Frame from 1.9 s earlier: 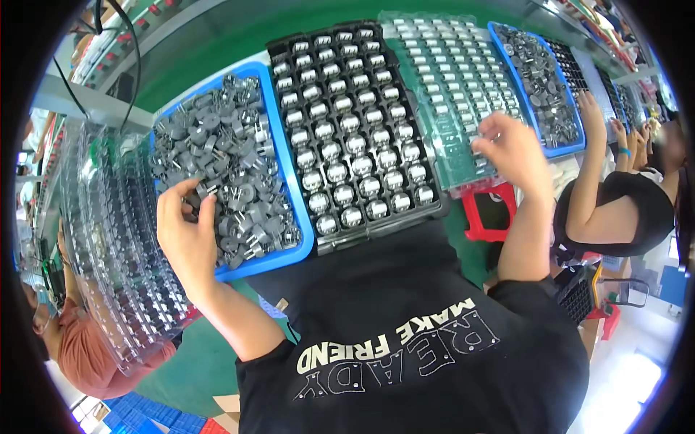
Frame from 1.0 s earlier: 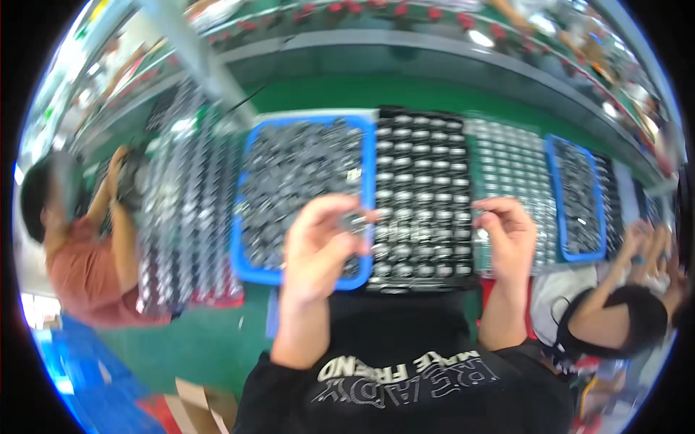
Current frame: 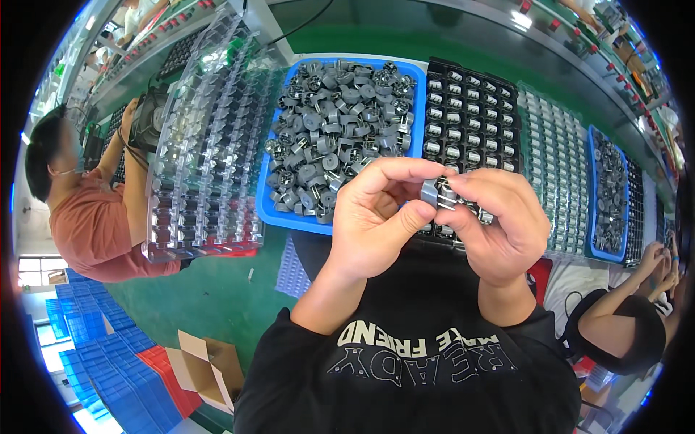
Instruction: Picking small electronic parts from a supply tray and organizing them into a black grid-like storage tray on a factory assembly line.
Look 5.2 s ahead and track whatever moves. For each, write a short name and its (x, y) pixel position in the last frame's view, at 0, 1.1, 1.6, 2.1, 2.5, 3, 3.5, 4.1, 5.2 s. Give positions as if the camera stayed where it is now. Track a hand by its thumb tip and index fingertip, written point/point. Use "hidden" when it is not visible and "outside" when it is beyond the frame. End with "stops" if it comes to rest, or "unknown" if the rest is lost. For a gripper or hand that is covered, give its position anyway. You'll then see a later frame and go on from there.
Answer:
black grid tray filled with parts: (472, 130) (472, 130) (472, 130) (472, 130) (472, 130) (472, 130) (472, 130) (466, 165) (497, 161)
grey round pronged base: (432, 192) (418, 201) (414, 218) (424, 231) (427, 242) (437, 230) (445, 124) hidden hidden
small silver cylindrical component: (448, 191) (432, 192) (429, 211) (436, 227) (441, 227) (446, 227) (451, 125) hidden hidden
left hand: (432, 208)/(432, 167) (419, 217)/(411, 176) (418, 237)/(417, 198) (421, 255)/(425, 209) (430, 272)/(427, 218) (435, 246)/(433, 214) (425, 232)/(420, 183) (468, 253)/(466, 264) (496, 236)/(490, 252)
right hand: (436, 211)/(456, 181) (425, 212)/(446, 187) (430, 230)/(449, 209) (431, 253)/(446, 228) (436, 259)/(453, 232) (431, 254)/(455, 218) (460, 129)/(467, 126) (449, 64)/(446, 61) (519, 61)/(515, 59)

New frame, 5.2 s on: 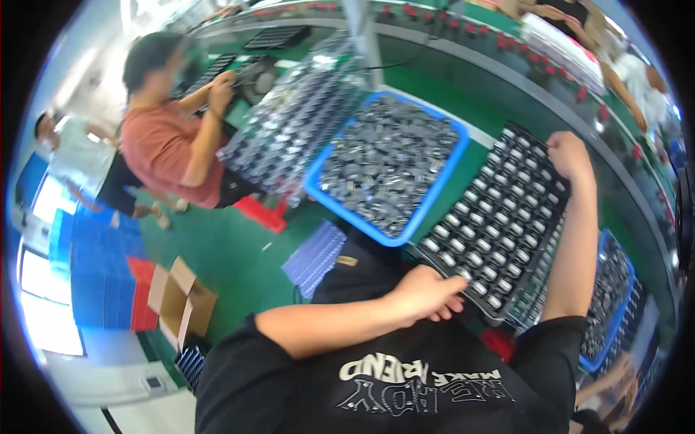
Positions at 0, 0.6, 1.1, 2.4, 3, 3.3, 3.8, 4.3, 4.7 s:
black grid tray filled with parts: (494, 222) (523, 124) (509, 117) (454, 66) stops
black grid tray, mostly empty: hidden hidden hidden outside outside outside outside hidden (495, 252)
left hand: (466, 279)/(457, 295) (462, 82)/(450, 88) (464, 86)/(461, 86) (448, 265)/(483, 258) (442, 231)/(483, 237) (446, 246)/(486, 251) (440, 235)/(481, 236) (453, 265)/(482, 262) (425, 288)/(441, 236)
right hand: (554, 150)/(552, 147) (586, 162)/(587, 164) (555, 160)/(557, 166) (423, 400)/(422, 399) outside outside outside outside (465, 314)/(473, 302)

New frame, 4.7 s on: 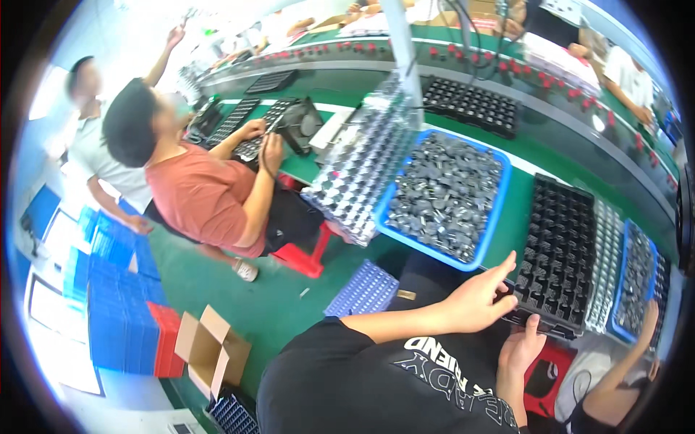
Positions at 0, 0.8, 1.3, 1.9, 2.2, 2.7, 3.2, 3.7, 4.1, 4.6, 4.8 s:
black grid tray, mostly empty: (556, 255) (541, 223) (529, 218) stops
grey round pronged base: hidden hidden hidden hidden hidden (502, 223) (513, 246) (519, 257) (518, 261) (551, 264) hidden
small silver cylindrical component: hidden hidden hidden hidden hidden (538, 254) (521, 247) (521, 255) (521, 261) (554, 265) hidden
left hand: (508, 299)/(513, 252) (496, 280)/(510, 274) (491, 255)/(501, 236) (473, 210)/(474, 202) (473, 212)/(476, 200) (498, 225)/(506, 207) (510, 251)/(517, 231) (509, 264)/(518, 246) (510, 267)/(517, 248) (464, 237)/(472, 215) (471, 238)/(473, 217)
right hand: (538, 317)/(540, 307) (552, 327)/(558, 314) (574, 252)/(583, 257) (574, 264)/(576, 261) (578, 263)/(578, 257) (540, 258)/(547, 242) (511, 256)/(528, 239) (517, 261)/(527, 249) (516, 265)/(527, 261) (560, 273)/(562, 270) (558, 272)/(559, 268)

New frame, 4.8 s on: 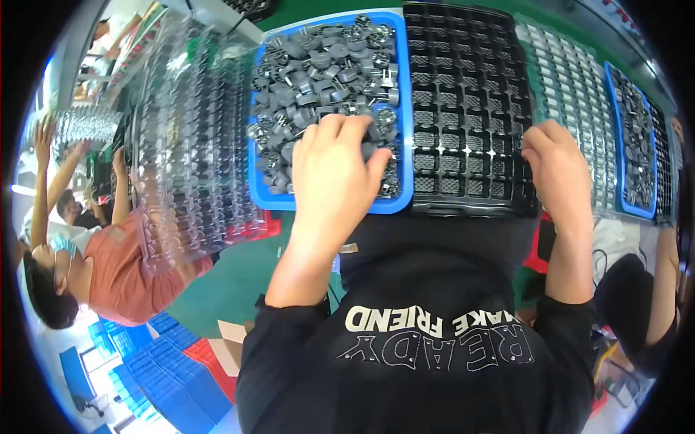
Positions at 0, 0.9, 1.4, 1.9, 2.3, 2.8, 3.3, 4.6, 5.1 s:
grey round pronged base: hidden (397, 132) (427, 145) (450, 187) (452, 189) (452, 204) (455, 204) (514, 144) (514, 144)
small silver cylindrical component: hidden hidden (493, 156) (457, 189) (452, 188) (449, 199) (454, 198) (516, 144) (516, 144)
left hand: (379, 154)/(367, 124) (397, 153)/(394, 121) (423, 159)/(425, 118) (416, 152)/(457, 167) (428, 154)/(461, 175) (436, 173)/(460, 190) (440, 178)/(462, 190) (354, 117)/(343, 99) (362, 125)/(362, 88)
right hand: (532, 151)/(533, 147) (573, 151)/(574, 148) (493, 167)/(501, 139) (456, 219)/(473, 178) (447, 217)/(462, 179) (449, 216)/(459, 191) (453, 215)/(464, 193) (555, 126)/(569, 117) (573, 142)/(570, 132)

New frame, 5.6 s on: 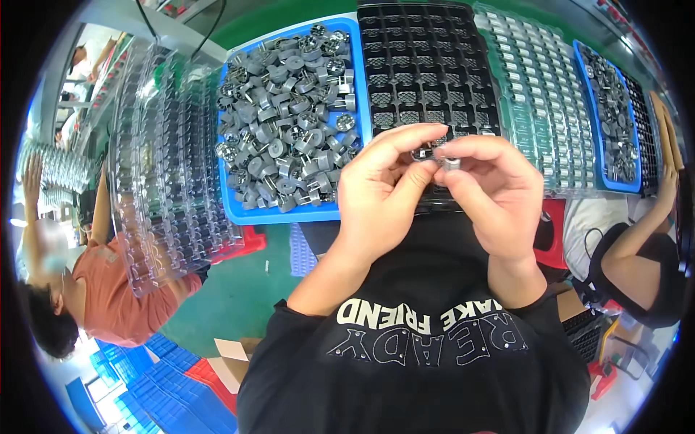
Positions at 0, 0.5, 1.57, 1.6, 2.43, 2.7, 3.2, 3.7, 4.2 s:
grey round pronged base: (426, 151) (418, 162) (473, 139) (470, 141) (445, 161) stops
small silver cylindrical component: (451, 164) (434, 161) (480, 138) (476, 140) (446, 161) stops
grey round pronged base: hidden hidden hidden hidden hidden (339, 156) (353, 146) (405, 166) (392, 177)
small silver cylindrical component: hidden hidden hidden hidden hidden hidden (546, 153) (436, 163) (414, 172)
left hand: (429, 158)/(433, 128) (418, 184)/(415, 128) (361, 179)/(357, 135) (354, 176)/(351, 135) (353, 160)/(344, 146) (349, 161)/(340, 148) (365, 158)/(359, 127) (400, 176)/(400, 142) (392, 192)/(402, 135)
right hand: (454, 171)/(450, 147) (432, 183)/(447, 153) (485, 149)/(491, 145) (483, 150)/(488, 146) (549, 159)/(557, 156) (555, 163)/(555, 157) (552, 157)/(552, 149) (437, 178)/(438, 151) (414, 200)/(432, 164)

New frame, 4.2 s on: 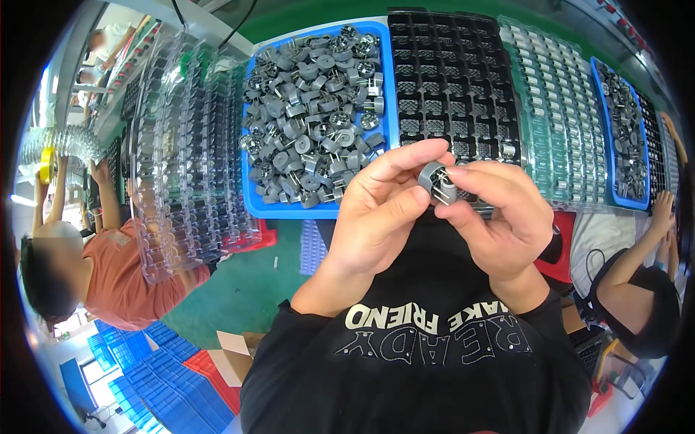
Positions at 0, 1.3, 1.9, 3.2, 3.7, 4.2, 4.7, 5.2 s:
grey round pronged base: (437, 181) (455, 175) (491, 172) stops
small silver cylindrical component: (448, 178) (463, 175) hidden (490, 171) stops
grey round pronged base: hidden hidden hidden (360, 138) (441, 183) (449, 201) (475, 199) (497, 197)
small silver cylindrical component: hidden hidden hidden (578, 180) (456, 182) (459, 197) (480, 197) (499, 198)
left hand: (421, 196)/(432, 142) (406, 207)/(405, 162) (361, 188)/(362, 165) (355, 164)/(348, 118) (434, 199)/(440, 152) (450, 214)/(448, 173) (343, 97)/(329, 72) (344, 84)/(348, 67)
right hand: (440, 205)/(459, 171) (468, 182)/(477, 178) (499, 177)/(504, 172) (576, 183)/(575, 173) (449, 202)/(465, 175) (453, 215)/(470, 194) (522, 199)/(524, 194) (561, 169)/(570, 159)

